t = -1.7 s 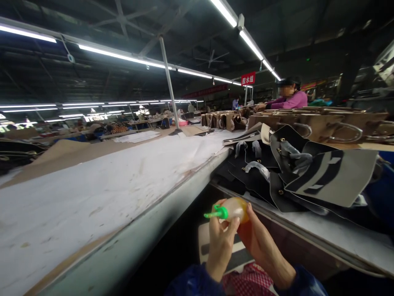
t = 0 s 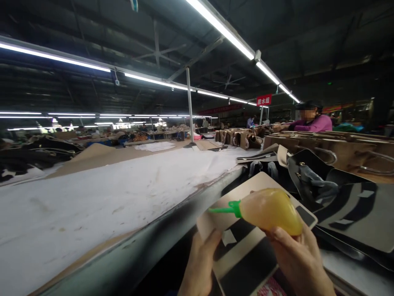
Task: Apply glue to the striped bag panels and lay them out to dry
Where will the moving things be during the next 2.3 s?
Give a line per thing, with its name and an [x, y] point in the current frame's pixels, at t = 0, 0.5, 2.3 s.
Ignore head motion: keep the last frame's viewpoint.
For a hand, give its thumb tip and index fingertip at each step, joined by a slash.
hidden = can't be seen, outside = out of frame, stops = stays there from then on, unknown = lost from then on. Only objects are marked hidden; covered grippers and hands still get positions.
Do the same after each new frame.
beige bag panel with black stripes: [251, 243] [229, 250] [194, 256]
left hand: [220, 226]/[217, 215] [223, 236]/[224, 223] [218, 237]/[224, 226]

